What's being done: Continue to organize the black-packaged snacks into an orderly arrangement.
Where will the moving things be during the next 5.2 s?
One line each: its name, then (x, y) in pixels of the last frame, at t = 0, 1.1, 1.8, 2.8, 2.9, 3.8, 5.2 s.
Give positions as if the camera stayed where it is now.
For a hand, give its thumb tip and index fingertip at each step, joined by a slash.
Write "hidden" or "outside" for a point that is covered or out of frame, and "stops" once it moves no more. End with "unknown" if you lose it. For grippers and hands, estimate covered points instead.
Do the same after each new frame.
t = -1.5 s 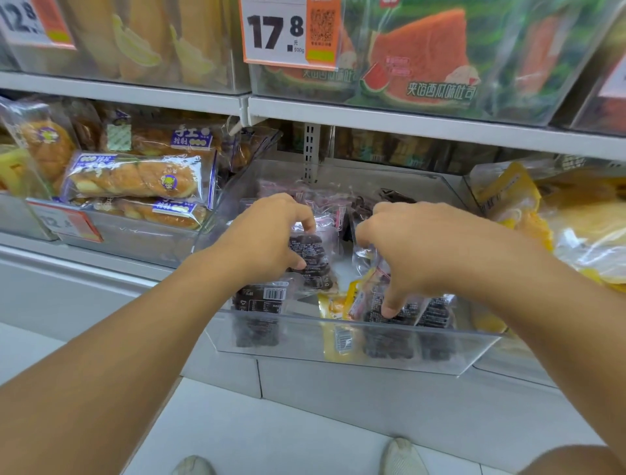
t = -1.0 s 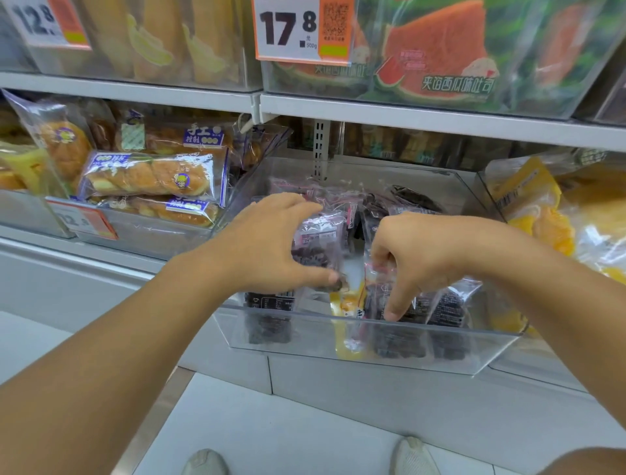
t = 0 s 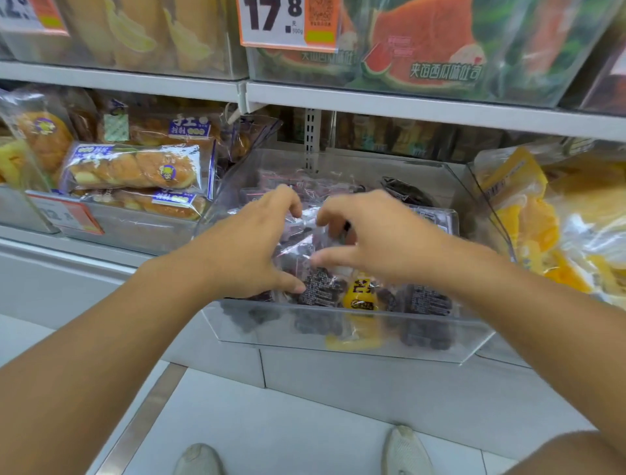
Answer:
black dried bayberry packet: (315, 276) (271, 276) (245, 293) (247, 313) stops
black dried bayberry packet: hidden (315, 311) (315, 311) (309, 278) (311, 282) (308, 293) hidden
black dried bayberry packet: (432, 221) (432, 221) (432, 221) (432, 221) (432, 221) (406, 254) (297, 299)
left hand: (306, 296)/(301, 223) (240, 277)/(242, 271) (252, 255)/(256, 254) (295, 266)/(287, 240) (284, 259)/(286, 241) (312, 292)/(310, 241) (269, 287)/(299, 257)
right hand: (303, 264)/(319, 232) (260, 283)/(258, 259) (224, 289)/(234, 293) (315, 311)/(332, 266) (320, 319)/(333, 280) (410, 291)/(392, 228) (284, 292)/(322, 301)

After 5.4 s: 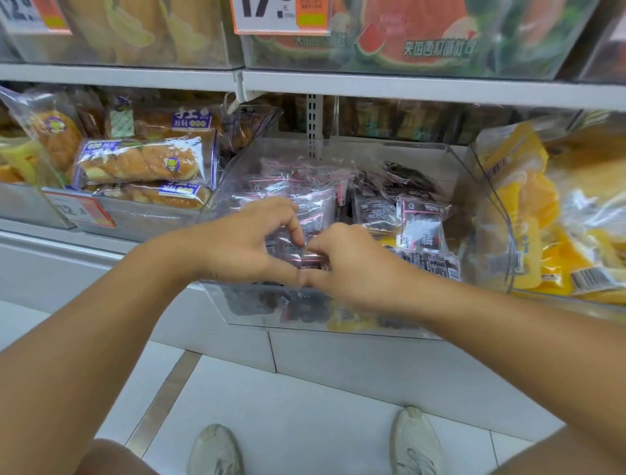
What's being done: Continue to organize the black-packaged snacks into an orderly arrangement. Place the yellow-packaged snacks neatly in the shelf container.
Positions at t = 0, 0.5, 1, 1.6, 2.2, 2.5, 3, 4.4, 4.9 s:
pale yellow dried mango packet: (352, 320) (352, 320) (352, 305) (359, 254) (336, 144) (350, 132) (358, 94) (485, 140) (536, 217)
bright yellow dried mango packet: (360, 276) (360, 276) (368, 264) (378, 250) (364, 193) (363, 183) (388, 172) (548, 197) outside
left hand: (304, 288)/(305, 251) (339, 273)/(343, 239) (335, 284)/(340, 238) (335, 280)/(337, 234) (348, 212)/(303, 153) (382, 202)/(355, 135) (384, 184)/(367, 118) (489, 165)/(474, 170) (590, 153)/(618, 113)
right hand: (290, 279)/(323, 283) (364, 289)/(357, 259) (364, 310)/(379, 280) (362, 251)/(387, 228) (364, 149)/(380, 160) (369, 134)/(384, 155) (412, 215)/(430, 175) (547, 181)/(568, 180) outside/(610, 151)

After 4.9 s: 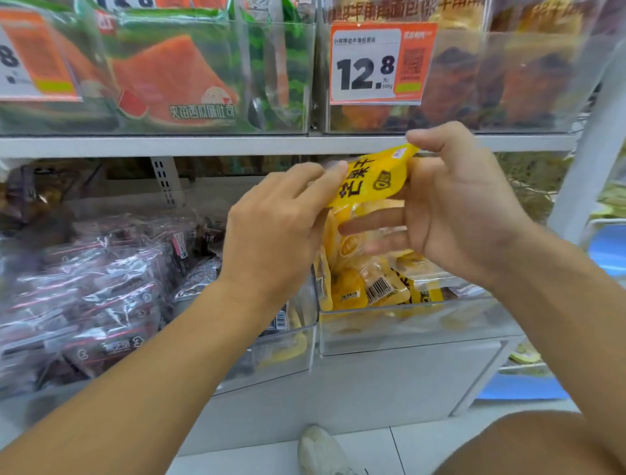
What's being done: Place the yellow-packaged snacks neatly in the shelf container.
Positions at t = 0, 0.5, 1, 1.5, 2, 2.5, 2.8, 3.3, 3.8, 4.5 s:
bright yellow dried mango packet: (367, 201) (404, 200) (429, 192) (366, 241) (358, 240) stops
black dried bayberry packet: (255, 313) (255, 313) (255, 313) (255, 313) (255, 313) (255, 313) (248, 306) (243, 322) stops
left hand: (328, 194)/(340, 161) (362, 262)/(352, 231) (376, 266)/(372, 230) (365, 271)/(357, 226) (312, 228)/(310, 182) (192, 301)/(183, 256) (165, 322)/(155, 235) (156, 316)/(110, 246) (131, 289)/(103, 247) (128, 291)/(104, 248)
right hand: (391, 145)/(342, 190) (437, 158)/(439, 140) (453, 154)/(458, 145) (370, 219)/(383, 207) (377, 190)/(366, 200) (248, 343)/(205, 252) (230, 331)/(231, 262) (177, 257)/(189, 243) (151, 233)/(164, 256) (182, 232)/(164, 240)

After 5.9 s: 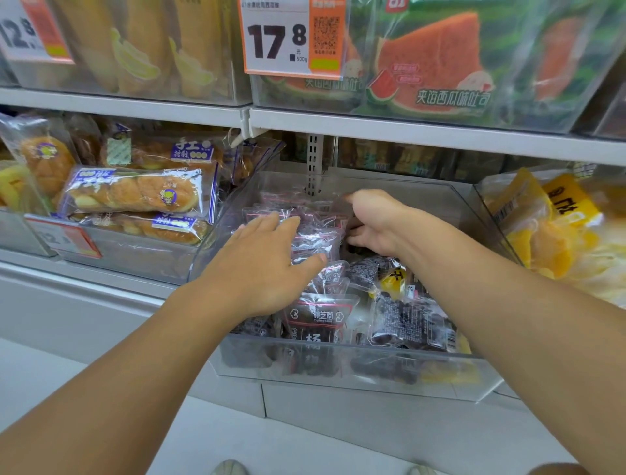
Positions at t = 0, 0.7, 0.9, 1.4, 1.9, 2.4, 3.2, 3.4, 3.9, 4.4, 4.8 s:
black dried bayberry packet: hidden (376, 227) (377, 227) (379, 220) (377, 232) (369, 227) (355, 236) (364, 232) (373, 245) (372, 233) (366, 237)
black dried bayberry packet: (413, 215) (413, 215) hidden hidden hidden hidden hidden hidden hidden (425, 231) (410, 219)
left hand: (324, 253)/(297, 210) (392, 292)/(350, 273) (373, 282)/(345, 275) (376, 293)/(351, 271) (374, 217)/(371, 226) (361, 254)/(345, 195) (361, 271)/(326, 220) (353, 266)/(327, 223) (376, 265)/(372, 217) (357, 216)/(355, 207) (345, 215)/(356, 216)
right hand: (350, 203)/(344, 205) (374, 254)/(406, 257) (395, 235)/(400, 238) (401, 197)/(381, 193) (387, 219)/(378, 220) (401, 212)/(393, 217) (359, 284)/(368, 262) (365, 217)/(377, 217) (356, 233)/(374, 225) (424, 215)/(427, 205) (434, 207)/(408, 207)

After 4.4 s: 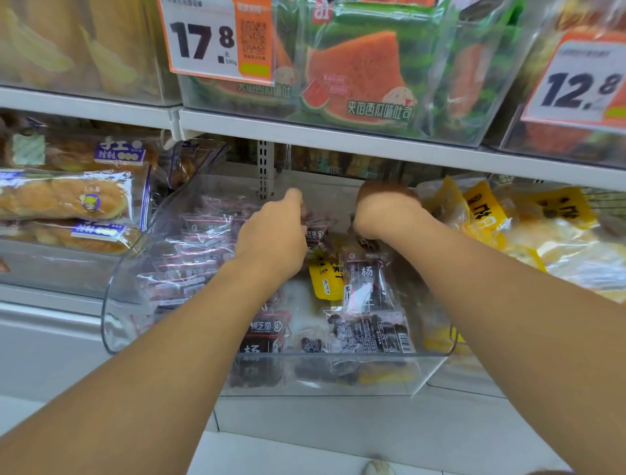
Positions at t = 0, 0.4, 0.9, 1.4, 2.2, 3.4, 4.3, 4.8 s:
black dried bayberry packet: (316, 238) (310, 242) (309, 258) (302, 246) hidden hidden hidden hidden
black dried bayberry packet: (367, 235) (350, 224) (309, 231) (317, 223) (316, 231) (319, 232) (310, 226) (321, 233)
black dried bayberry packet: (367, 284) (367, 284) (367, 284) (385, 284) (329, 290) (331, 284) hidden hidden
bunch of yellow mango packets: (329, 279) (329, 279) (329, 279) (329, 279) (329, 279) (329, 279) (377, 306) (410, 307)
black dried bayberry packet: (370, 334) (370, 334) (370, 334) (370, 334) (370, 334) (320, 295) (316, 287) (316, 290)
left hand: (300, 221)/(298, 212) (288, 220)/(300, 221) (311, 238)/(302, 219) (301, 222)/(290, 207) (309, 253)/(306, 248) (324, 301)/(304, 272) (310, 295)/(291, 270) (312, 292)/(294, 267)
right hand: (366, 219)/(369, 210) (371, 212)/(347, 213) (314, 209)/(320, 215) (360, 279)/(374, 250) (333, 279)/(357, 267) (368, 248)/(378, 236) (339, 305)/(358, 284) (376, 253)/(397, 227)

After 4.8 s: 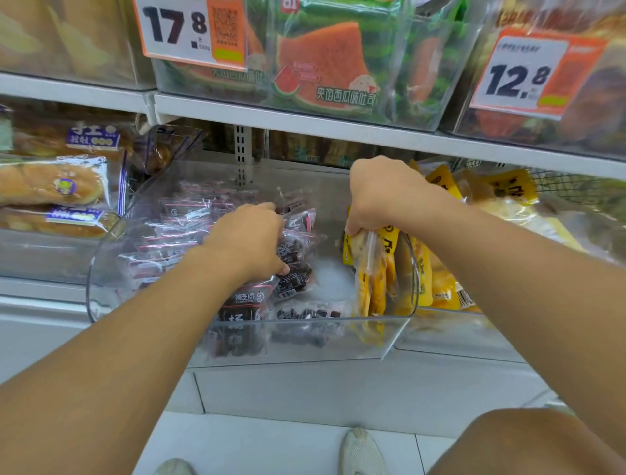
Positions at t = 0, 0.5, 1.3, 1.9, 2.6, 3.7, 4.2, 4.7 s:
bunch of yellow mango packets: (371, 269) (358, 288) (347, 177) (285, 190) (185, 216) (181, 208) stops
black dried bayberry packet: hidden hidden (343, 263) (343, 263) (343, 263) (356, 264) (327, 260) (316, 267)
left hand: (290, 270)/(272, 246) (312, 272)/(301, 198) (334, 214)/(303, 151) (214, 184)/(198, 175) (178, 251)/(187, 190) (289, 258)/(289, 227) (292, 211)/(302, 212) (300, 261)/(302, 258)
right hand: (347, 231)/(365, 206) (328, 302)/(342, 247) (339, 188)/(345, 137) (307, 192)/(304, 157) (260, 236)/(220, 191) (351, 249)/(350, 247) (344, 227)/(310, 232) (304, 246)/(355, 251)

